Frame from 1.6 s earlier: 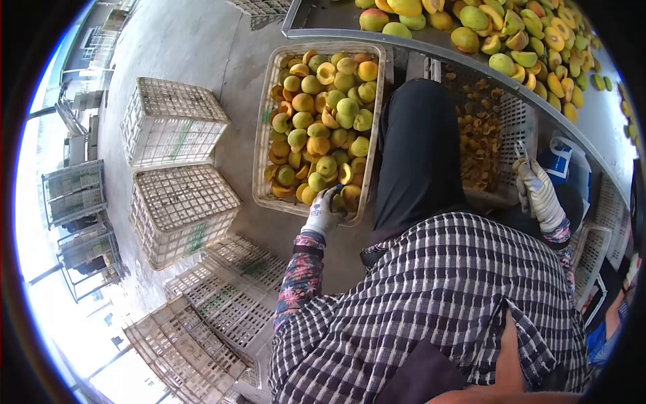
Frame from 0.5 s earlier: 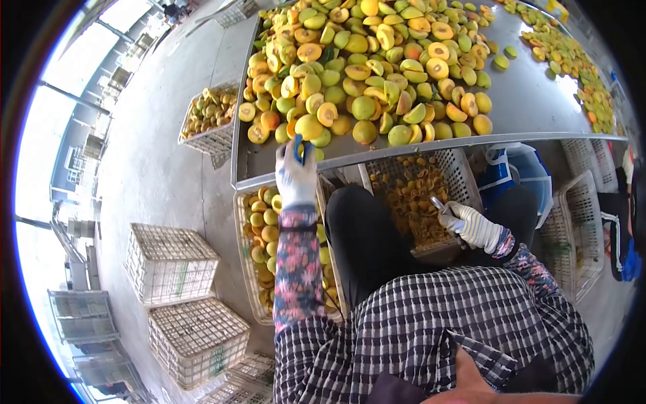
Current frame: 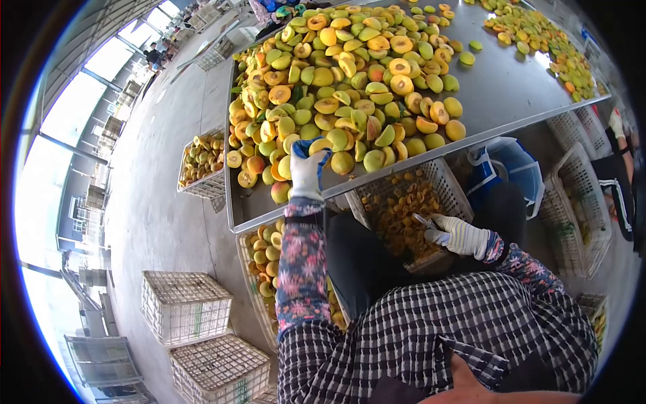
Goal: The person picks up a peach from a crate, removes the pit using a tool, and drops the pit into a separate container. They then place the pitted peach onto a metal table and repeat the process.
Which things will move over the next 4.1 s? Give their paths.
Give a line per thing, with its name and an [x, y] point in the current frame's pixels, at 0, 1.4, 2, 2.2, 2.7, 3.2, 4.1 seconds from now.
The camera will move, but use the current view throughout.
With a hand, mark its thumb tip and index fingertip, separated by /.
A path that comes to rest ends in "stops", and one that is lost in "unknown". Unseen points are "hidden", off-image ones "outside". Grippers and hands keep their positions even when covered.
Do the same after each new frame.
metal pitting tool: [424, 221] [408, 210] [406, 217] [403, 219] [411, 218] [412, 230] [417, 226]
yellow peach half: [320, 148] [395, 200] [392, 204] [396, 207] [399, 209] [380, 204] hidden
left hand: [324, 152]/[314, 144] [371, 187]/[397, 180] [390, 188]/[393, 181] [402, 191]/[397, 182] [394, 187]/[408, 193] [357, 180]/[378, 184] [328, 295]/[325, 291]
right hand: [426, 235]/[427, 231] [410, 222]/[414, 211] [407, 223]/[408, 215] [405, 228]/[403, 221] [413, 223]/[416, 237] [418, 241]/[417, 236] [423, 235]/[423, 238]

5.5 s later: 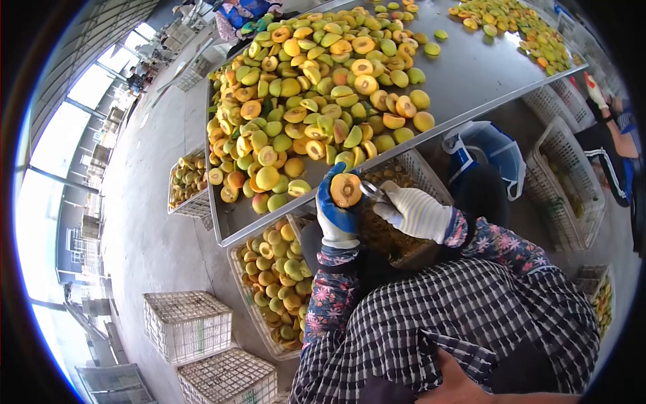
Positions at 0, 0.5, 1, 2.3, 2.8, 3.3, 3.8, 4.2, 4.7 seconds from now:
metal pitting tool: [371, 191] [377, 200] [373, 198] [377, 215] [377, 212] [371, 219] [389, 214] [391, 214] [405, 202]
orange-yellow peach half: [345, 190] [359, 196] [359, 192] [368, 205] [368, 202] [365, 205] [283, 257] hidden hidden
peach pit: [347, 191] [363, 197] [364, 192] hidden hidden [364, 210] [377, 204] [382, 208] [398, 196]
left hand: [332, 181]/[339, 166] [360, 186]/[361, 176] [355, 186]/[354, 171] [351, 181]/[369, 185] [351, 178]/[369, 182] [345, 178]/[364, 188] [262, 244]/[280, 242] [312, 299]/[298, 293] [304, 180]/[284, 181]
right hand: [380, 211]/[384, 198] [380, 213]/[387, 199] [378, 211]/[385, 196] [378, 225]/[374, 216] [379, 223]/[381, 212] [375, 215]/[378, 235] [394, 204]/[391, 226] [392, 211]/[396, 227] [403, 211]/[398, 195]

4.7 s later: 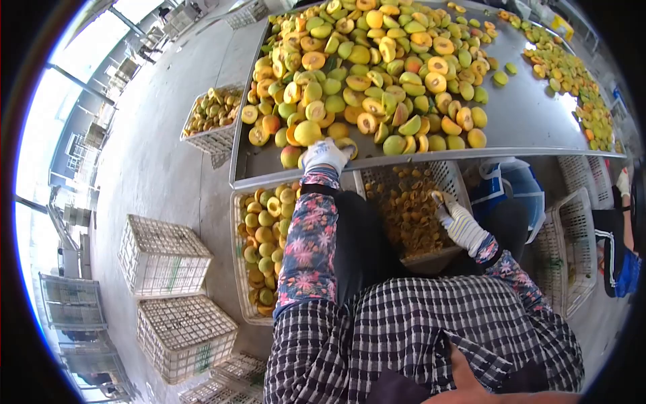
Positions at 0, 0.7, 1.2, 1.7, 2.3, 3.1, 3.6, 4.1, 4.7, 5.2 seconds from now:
metal pitting tool: [442, 205] [451, 192] [440, 186] [433, 200] [435, 200] [430, 199] [430, 203] [426, 205] [430, 213] [430, 213]
green-yellow peach half: [345, 148] [395, 160] [423, 175] [422, 186] [422, 187] [419, 182] [422, 187] [419, 190] [420, 200] [423, 199]
left hand: [352, 147]/[329, 141] [375, 141]/[396, 134] [437, 178]/[429, 156] [430, 180]/[432, 170] [422, 164]/[429, 166] [410, 161]/[425, 161] [437, 178]/[430, 168] [426, 167]/[431, 170] [428, 174]/[436, 187] [421, 168]/[431, 180]
right hand: [438, 213]/[437, 196] [452, 208]/[453, 181] [440, 202]/[448, 186] [433, 214]/[439, 200] [433, 217]/[436, 200] [429, 209]/[433, 198] [434, 213]/[435, 208] [423, 226]/[421, 217] [425, 225]/[425, 226] [426, 226]/[425, 230]

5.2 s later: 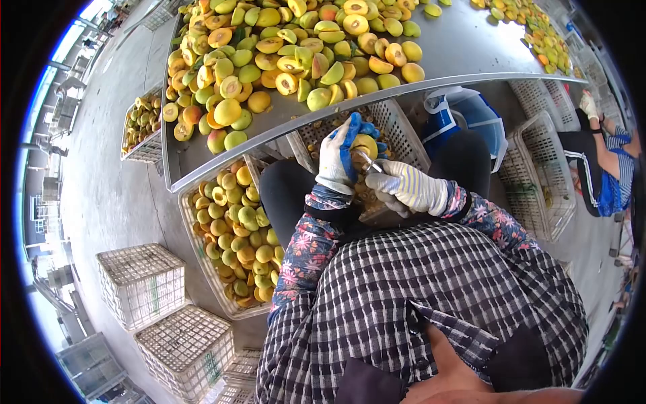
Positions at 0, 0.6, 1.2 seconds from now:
metal pitting tool: [370, 164] [386, 171] [385, 166]
green-yellow peach half: [363, 148] [241, 222] hidden
left hand: [349, 116]/[365, 126] [221, 209]/[231, 205] [307, 81]/[288, 83]
right hand: [369, 179]/[370, 183] [391, 183]/[387, 163] [391, 179]/[389, 161]

